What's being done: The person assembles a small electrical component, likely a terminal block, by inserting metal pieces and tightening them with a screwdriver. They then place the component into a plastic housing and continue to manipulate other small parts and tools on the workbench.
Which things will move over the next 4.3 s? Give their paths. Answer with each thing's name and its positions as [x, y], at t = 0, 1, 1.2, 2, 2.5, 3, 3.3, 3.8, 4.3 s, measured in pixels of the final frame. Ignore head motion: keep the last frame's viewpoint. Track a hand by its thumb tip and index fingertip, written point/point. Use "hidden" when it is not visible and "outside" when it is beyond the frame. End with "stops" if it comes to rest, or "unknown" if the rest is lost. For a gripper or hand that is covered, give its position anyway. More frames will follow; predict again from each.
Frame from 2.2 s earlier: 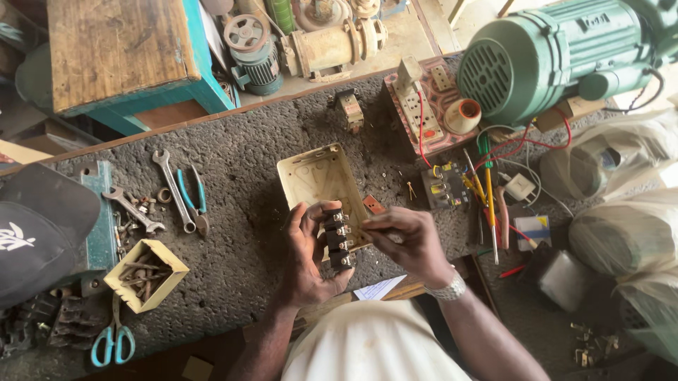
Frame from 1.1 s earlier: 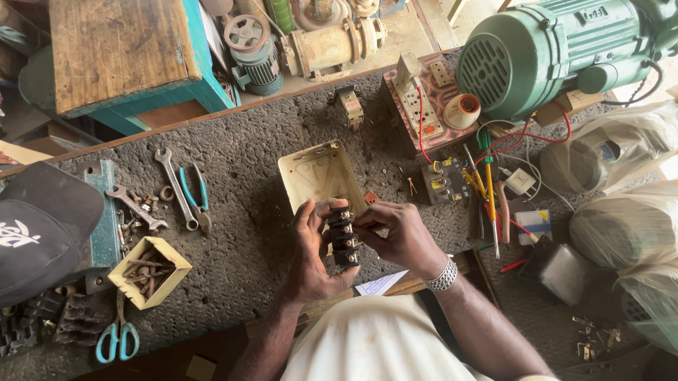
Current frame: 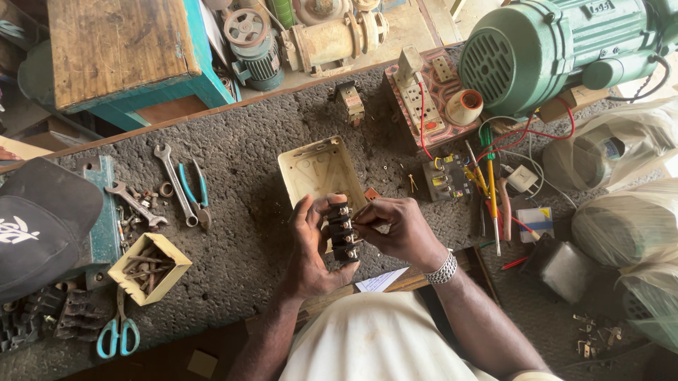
left hand: [355, 262]/[308, 193] [355, 262]/[308, 192] [355, 261]/[307, 193] [356, 255]/[308, 189] [353, 252]/[304, 186] [351, 249]/[301, 186] [351, 252]/[303, 188] [354, 256]/[304, 191] [358, 258]/[312, 193]
right hand: [357, 230]/[359, 223] [357, 229]/[358, 223] [356, 229]/[355, 221] [358, 225]/[357, 217] [355, 230]/[355, 218] [353, 226]/[350, 215] [353, 221]/[350, 216] [354, 217]/[351, 210] [359, 210]/[358, 206]

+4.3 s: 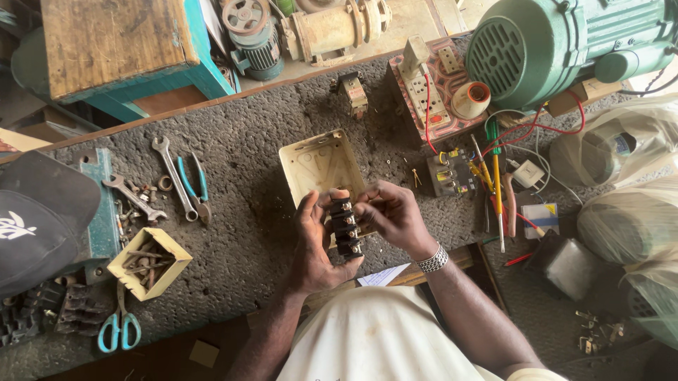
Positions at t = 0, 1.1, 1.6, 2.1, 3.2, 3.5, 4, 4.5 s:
right hand: [361, 206]/[360, 202] [378, 222]/[374, 217] [357, 232]/[354, 224] stops

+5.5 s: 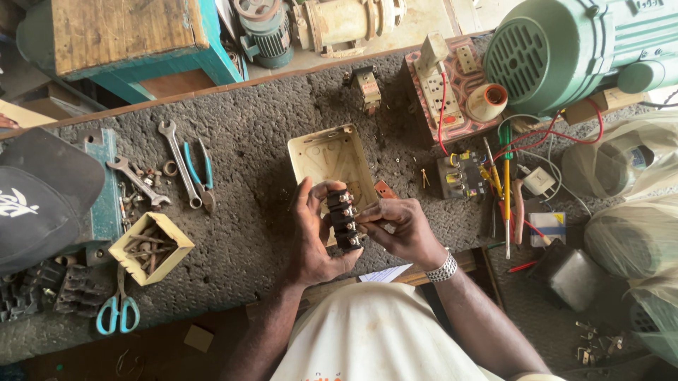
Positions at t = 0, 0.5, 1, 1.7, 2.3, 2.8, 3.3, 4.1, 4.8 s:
small metal screw: hidden hidden hidden hidden [414, 194] [411, 210] [361, 235] stops
right hand: [361, 229]/[360, 222] [363, 230]/[361, 223] [362, 230]/[361, 223] [363, 229]/[362, 223] [415, 200]/[413, 192] [415, 215]/[411, 207] [364, 240]/[365, 231] stops

